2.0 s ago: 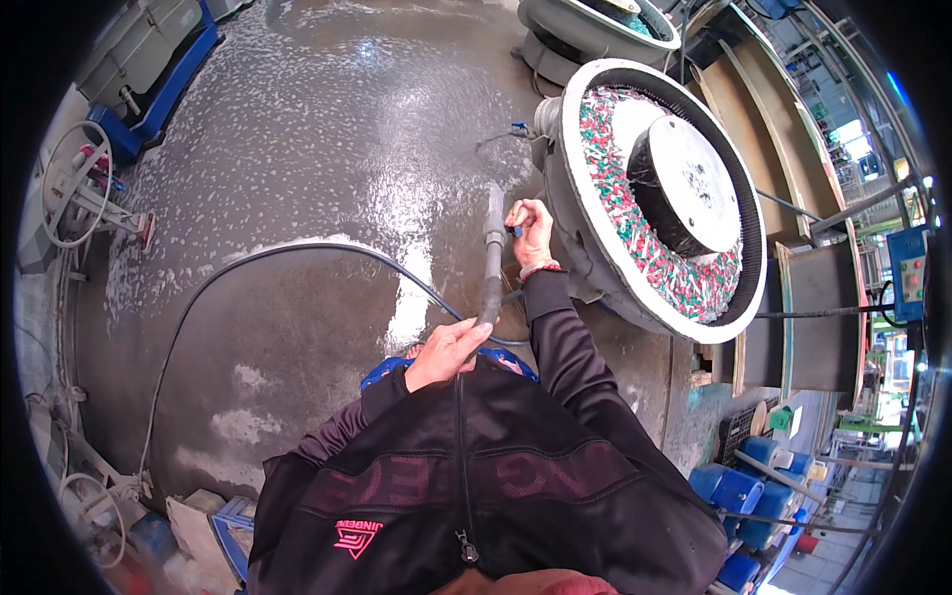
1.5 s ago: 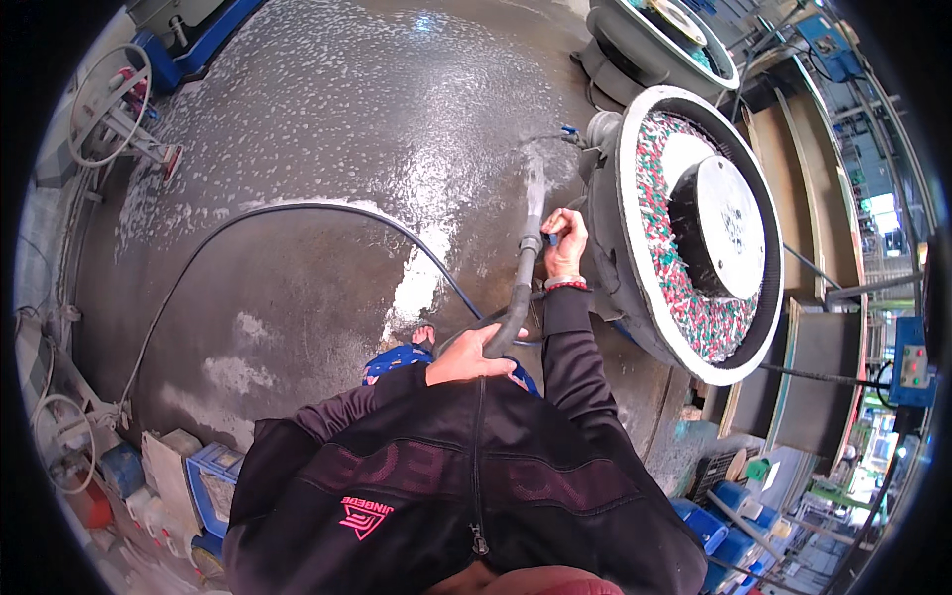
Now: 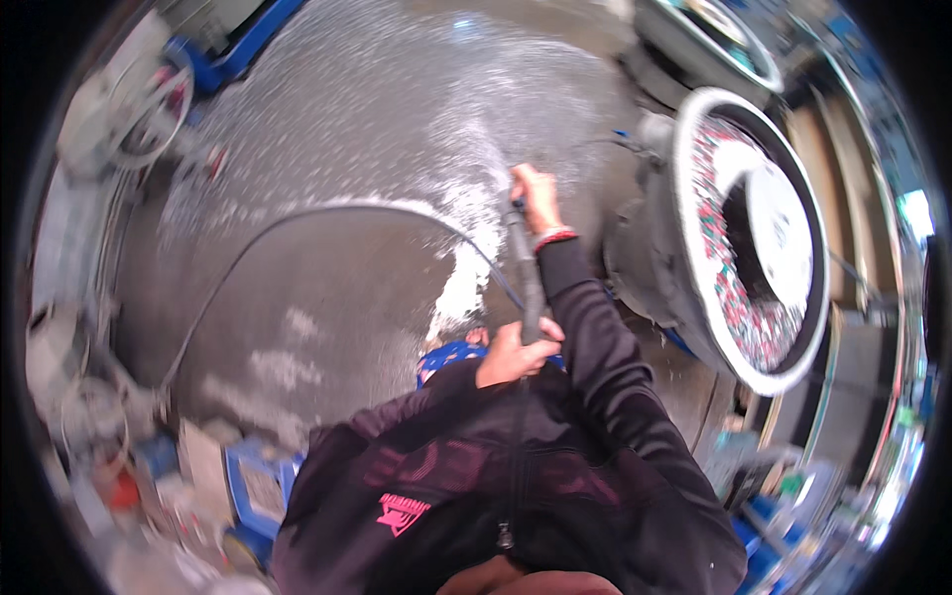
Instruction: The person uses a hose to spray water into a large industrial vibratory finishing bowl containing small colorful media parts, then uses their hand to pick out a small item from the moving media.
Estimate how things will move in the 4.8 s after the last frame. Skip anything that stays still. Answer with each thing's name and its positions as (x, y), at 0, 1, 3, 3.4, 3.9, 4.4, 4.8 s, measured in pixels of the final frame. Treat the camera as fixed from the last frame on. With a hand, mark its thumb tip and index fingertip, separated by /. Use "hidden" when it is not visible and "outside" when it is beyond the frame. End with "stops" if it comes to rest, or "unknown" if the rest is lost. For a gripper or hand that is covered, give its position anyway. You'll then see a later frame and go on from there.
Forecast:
grey water hose with blue valve: (525, 268) (556, 281) (713, 303) (715, 268) (708, 254) (694, 249) (689, 241)
left hand: (555, 348)/(557, 337) (565, 331)/(565, 322) (693, 364)/(691, 355) (682, 327)/(683, 321) (669, 309)/(671, 305) (659, 297)/(660, 294) (651, 290)/(653, 287)
right hand: (521, 172)/(515, 191) (577, 214)/(569, 228) (740, 263)/(732, 257) (742, 242)/(735, 238) (739, 228)/(735, 226) (722, 229)/(720, 223) (717, 226)/(717, 220)

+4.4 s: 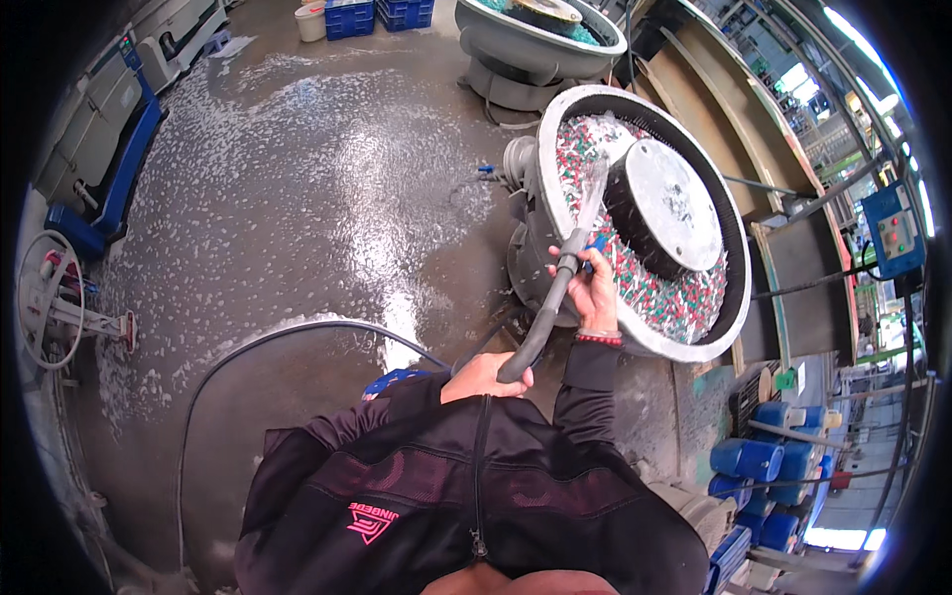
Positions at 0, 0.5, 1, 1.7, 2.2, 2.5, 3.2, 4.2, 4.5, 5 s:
grey water hose with blue valve: (552, 302) (542, 297) (535, 295) (551, 294) (577, 299) (580, 302) (586, 292) (575, 293) stops
left hand: (523, 388)/(526, 381) (511, 385)/(513, 378) (505, 385)/(505, 377) (538, 377)/(538, 370) (568, 379)/(567, 373) (575, 380)/(572, 372) (578, 370)/(577, 362) (569, 366)/(568, 360) stops
right hand: (582, 252)/(578, 244) (573, 254)/(572, 242) (565, 249)/(563, 241) (571, 249)/(570, 241) (590, 255)/(588, 249) (598, 252)/(597, 244) (603, 248)/(601, 239) (593, 252)/(591, 245) (596, 246)/(595, 239) (589, 248)/(586, 245)

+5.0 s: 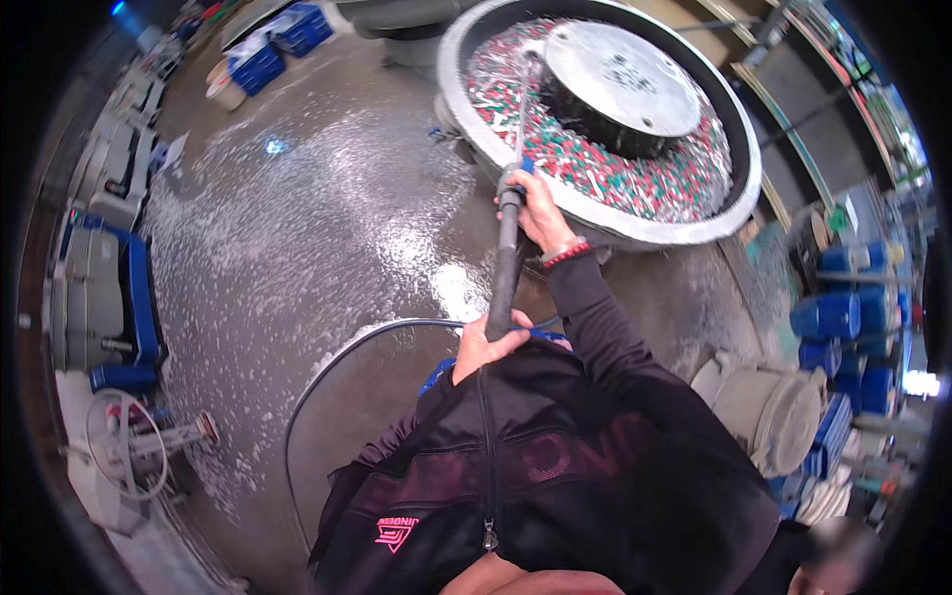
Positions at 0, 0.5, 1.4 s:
grey water hose with blue valve: (507, 241) (543, 246) (536, 236)
left hand: (527, 336)/(526, 328) (550, 332)/(548, 322) (549, 322)/(547, 314)
right hand: (512, 179)/(511, 176) (552, 188)/(551, 186) (547, 174)/(550, 168)

